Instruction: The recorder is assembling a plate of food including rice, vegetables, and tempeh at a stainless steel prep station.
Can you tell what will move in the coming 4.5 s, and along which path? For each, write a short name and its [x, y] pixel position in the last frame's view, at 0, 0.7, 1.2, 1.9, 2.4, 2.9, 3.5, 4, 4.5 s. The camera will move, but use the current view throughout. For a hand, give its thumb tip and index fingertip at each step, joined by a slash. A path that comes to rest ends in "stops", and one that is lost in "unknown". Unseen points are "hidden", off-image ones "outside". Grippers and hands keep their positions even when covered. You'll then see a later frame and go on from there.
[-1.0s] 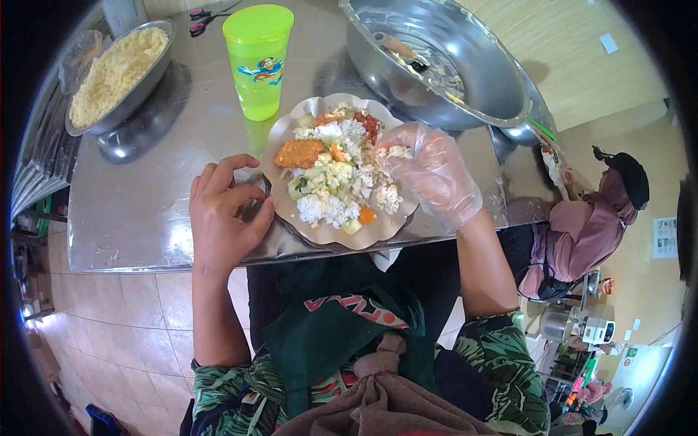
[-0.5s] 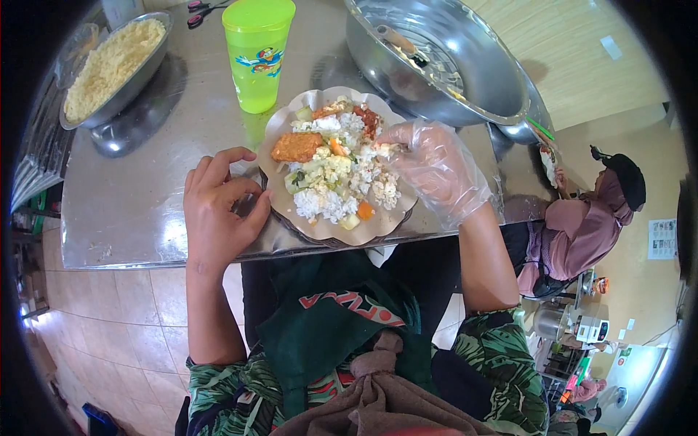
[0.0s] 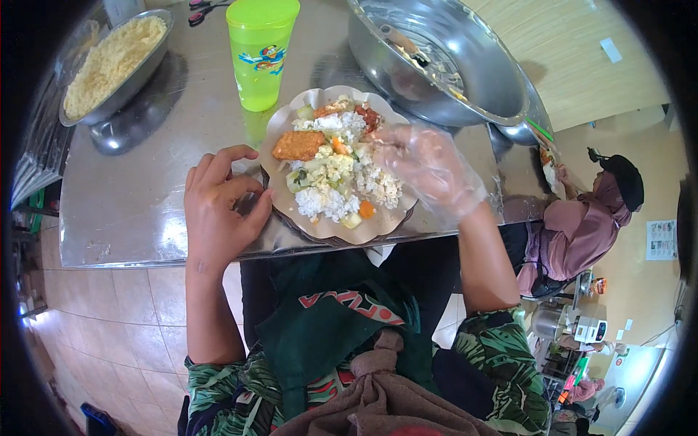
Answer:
portion of mixed white rice: [377, 172] [375, 169] [378, 166] [364, 185] [376, 172] [377, 174] [375, 182] stops
left hand: [262, 197]/[254, 195] [264, 200]/[255, 198] [264, 198]/[255, 195] [261, 197]/[255, 194] [264, 199]/[256, 195] [264, 198]/[253, 196] [248, 176]/[236, 174] [245, 178]/[234, 174] [242, 176]/[232, 174]
right hand: [386, 162]/[380, 142] [391, 166]/[379, 144] [377, 189]/[376, 148] [363, 197]/[368, 149] [394, 164]/[380, 138] [398, 157]/[395, 150] [346, 112]/[336, 97] [349, 108]/[347, 96] [348, 115]/[342, 110]

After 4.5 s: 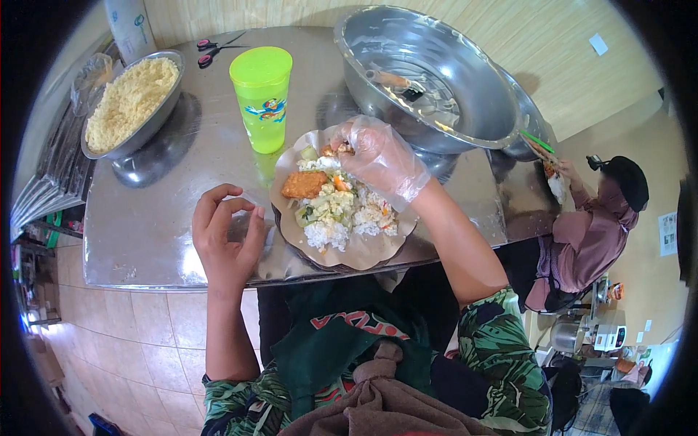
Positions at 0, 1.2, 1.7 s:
left hand: [256, 212]/[247, 210] [203, 83]/[195, 78] [222, 90]/[208, 80]
right hand: [347, 153]/[341, 150] [379, 199]/[379, 186] [356, 205]/[358, 196]

